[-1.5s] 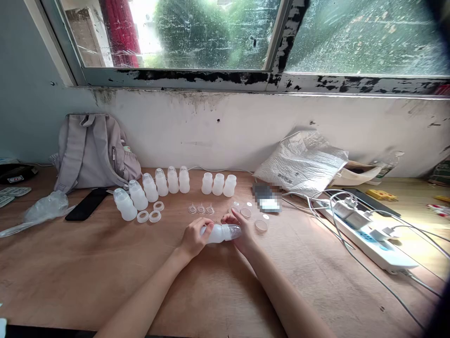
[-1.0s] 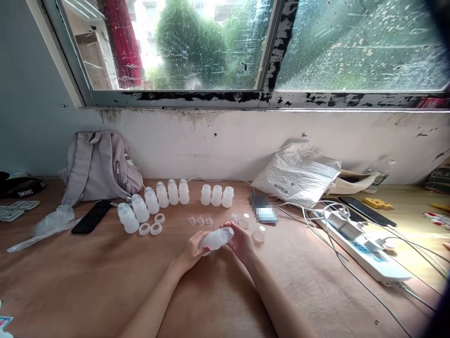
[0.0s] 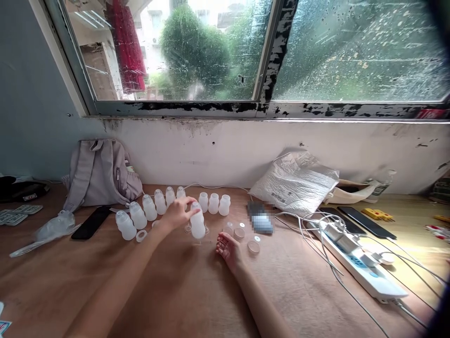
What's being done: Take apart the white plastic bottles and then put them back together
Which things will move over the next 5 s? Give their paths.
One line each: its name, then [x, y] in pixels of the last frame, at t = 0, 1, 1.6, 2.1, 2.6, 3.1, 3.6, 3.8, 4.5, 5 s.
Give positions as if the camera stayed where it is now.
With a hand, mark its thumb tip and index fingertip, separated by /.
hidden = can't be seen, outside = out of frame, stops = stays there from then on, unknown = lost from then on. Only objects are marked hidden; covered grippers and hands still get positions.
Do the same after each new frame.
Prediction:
white plastic baby bottle with cap: [198, 222] [192, 198] stops
white plastic screw ring: hidden hidden [167, 234] [185, 235] [204, 235] [205, 238] [204, 237] [206, 237] [202, 236] [198, 235]
clear silicone nipple: [206, 229] [206, 229] [206, 229] [210, 232] [209, 241] [206, 241] [206, 239] [208, 239] [203, 238] [200, 237]
left hand: [199, 209]/[198, 203] [194, 192]/[193, 185] [178, 249]/[182, 243] [190, 238]/[188, 231] [201, 234]/[204, 232] [200, 234]/[206, 235] [205, 241]/[206, 233] [206, 243]/[208, 233] [201, 237]/[205, 233] [197, 232]/[201, 233]
right hand: [223, 234]/[221, 235] [220, 236]/[219, 237] [204, 242]/[202, 228] [209, 236]/[207, 229] [212, 235]/[212, 235] [205, 237]/[209, 241] [207, 236]/[213, 242] [209, 237]/[214, 242] [206, 236]/[207, 240] [205, 233]/[202, 234]

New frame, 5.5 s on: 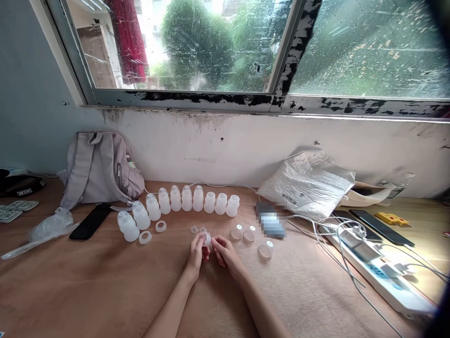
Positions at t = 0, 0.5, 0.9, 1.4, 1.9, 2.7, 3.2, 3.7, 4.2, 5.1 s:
white plastic bottle body: [210, 203] [210, 203] [211, 203] [204, 243] [208, 242] [208, 249] [203, 247] [204, 249] [213, 257] [214, 259]
white plastic screw ring: [206, 239] [223, 235] [223, 231] [219, 227] [223, 230] [222, 244] [218, 240] [218, 240] [225, 245] [223, 247]
clear silicone nipple: [210, 241] [227, 237] [227, 233] [223, 231] [227, 233] [228, 242] [224, 238] [224, 236] hidden hidden
left hand: [206, 235]/[211, 237] [213, 208]/[213, 201] [214, 200]/[213, 199] [206, 244]/[204, 235] [209, 251]/[205, 232] [207, 256]/[211, 238] [203, 245]/[204, 239] [199, 236]/[208, 238] [215, 255]/[221, 253] [221, 268]/[223, 260]
right hand: [213, 238]/[211, 244] [231, 229]/[233, 241] [231, 228]/[232, 239] [227, 230]/[226, 235] [231, 231]/[230, 229] [229, 233]/[236, 246] [228, 235]/[227, 237] [229, 236]/[225, 232] [225, 236]/[220, 229] [222, 238]/[219, 237]

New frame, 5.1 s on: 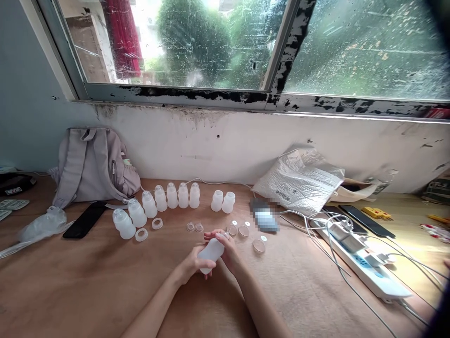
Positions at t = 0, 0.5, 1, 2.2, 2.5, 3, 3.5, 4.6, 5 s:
white plastic bottle body: [210, 254] [207, 244] [204, 242] [202, 243] [202, 243] [202, 243] [200, 239] [205, 198] [205, 198]
white plastic screw ring: [219, 242] [216, 233] [214, 233] [215, 235] [214, 235] [213, 236] [211, 233] [206, 190] [206, 190]
white plastic screw ring: [157, 223] [157, 223] [157, 223] [157, 223] [157, 223] [157, 223] [157, 223] [155, 223] [167, 233]
clear plastic bottle cap: [233, 228] [233, 228] hidden [222, 232] [221, 233] [219, 235] [216, 230] [206, 187] [206, 187]
left hand: [217, 263]/[219, 255] [211, 253]/[207, 232] [207, 247]/[204, 232] [206, 247]/[204, 231] [205, 247]/[204, 232] [205, 250]/[204, 233] [204, 246]/[202, 230] [172, 229]/[168, 219] [179, 232]/[182, 228]
right hand: [218, 234]/[215, 233] [231, 226]/[231, 223] unknown

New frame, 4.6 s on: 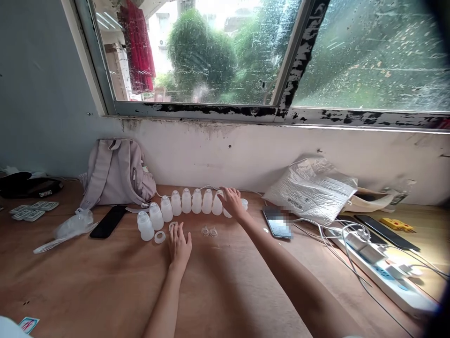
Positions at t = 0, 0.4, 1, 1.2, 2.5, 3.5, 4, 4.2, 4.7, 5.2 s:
white plastic screw ring: [173, 226] [185, 236] [202, 236] [211, 239] [217, 245] [217, 245] [216, 245] [217, 246] [218, 245] [222, 244]
clear silicone nipple: [214, 232] [214, 234] [219, 241] [215, 243] [216, 247] [216, 247] [215, 246] [216, 247] [218, 246] [221, 246]
left hand: [188, 233]/[184, 223] [195, 236]/[197, 232] [204, 238]/[202, 231] [210, 239]/[210, 232] [217, 245]/[219, 241] [217, 249]/[217, 239] [213, 248]/[213, 234] [213, 249]/[215, 234] [216, 252]/[218, 243] [220, 250]/[220, 240]
right hand: [220, 196]/[219, 191] [217, 238]/[215, 233] [221, 242]/[219, 241] [219, 245]/[215, 242] [218, 246]/[219, 247] [219, 243]/[218, 246] [217, 247]/[215, 245] [218, 248]/[217, 247] [221, 248]/[221, 248] [223, 245]/[222, 244]

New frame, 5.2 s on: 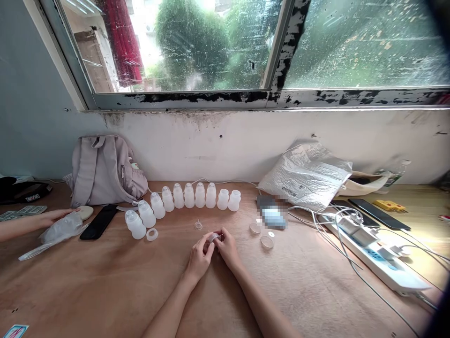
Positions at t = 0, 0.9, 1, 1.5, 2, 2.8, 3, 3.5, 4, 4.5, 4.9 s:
white plastic bottle body: [223, 199] [223, 199] [223, 199] [223, 199] [223, 200] [227, 235] [216, 235] [219, 240] [223, 244] stops
white plastic screw ring: [214, 238] [208, 240] [209, 242] [210, 245] [207, 248] [202, 240] [199, 233] [205, 234] [208, 236] [208, 238] [203, 237]
clear silicone nipple: [213, 239] [205, 240] [206, 241] [207, 243] [202, 245] [198, 239] [195, 232] [200, 232] [202, 234] [202, 236] [198, 236]
left hand: [212, 244]/[213, 234] [205, 236]/[210, 239] [205, 236]/[211, 240] [206, 239]/[207, 241] [204, 238]/[204, 245] [198, 234]/[200, 241] [195, 228]/[197, 235] [200, 227]/[200, 232] [202, 230]/[202, 232] [203, 232]/[203, 238] [200, 231]/[201, 239]
right hand: [216, 238]/[215, 237] [210, 237]/[210, 236] [211, 237]/[211, 237] [212, 243]/[211, 234] [224, 206]/[224, 194] [219, 238]/[228, 222] [215, 242]/[218, 228] [216, 244]/[217, 233] [227, 234]/[224, 234] [228, 236]/[227, 233] [225, 240]/[223, 233]

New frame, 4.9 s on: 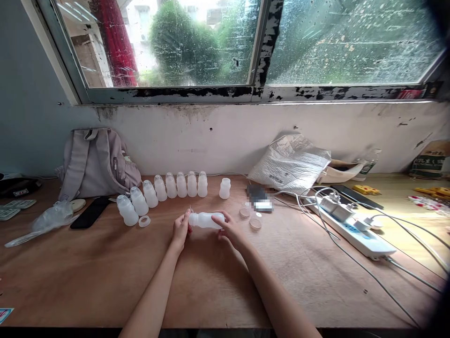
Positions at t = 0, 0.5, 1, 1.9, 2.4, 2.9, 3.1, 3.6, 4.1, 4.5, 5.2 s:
white plastic bottle body: [212, 221] [210, 219] [211, 219] [208, 221] [207, 219] [209, 219] [209, 220] [194, 223] [194, 222] [201, 225] [204, 228]
white plastic screw ring: [194, 219] [193, 218] [195, 216] [194, 218] [194, 217] [194, 216] [193, 217] [187, 208] [194, 206] [209, 214] [215, 221]
clear silicone nipple: [189, 218] [189, 216] [189, 214] hidden hidden hidden hidden [183, 201] [194, 200] [214, 208] [220, 218]
clear plastic bottle cap: [245, 211] [245, 211] [245, 211] [245, 211] [245, 211] [245, 211] [245, 211] [245, 211] [239, 211] [234, 211] [222, 217]
left hand: [191, 212]/[192, 221] [189, 211]/[191, 219] [188, 212]/[190, 208] [192, 212]/[194, 211] [192, 212]/[191, 209] [194, 214]/[193, 210] [194, 214]/[193, 208] [196, 214]/[195, 210] [198, 216]/[197, 212] [207, 225]/[203, 215] [211, 231]/[208, 218]
right hand: [214, 218]/[213, 214] [210, 221]/[212, 211] [215, 215]/[212, 213] [214, 218]/[210, 215] [212, 221]/[211, 213] [215, 216]/[213, 219] [216, 215]/[213, 218] [223, 213]/[229, 201] unknown

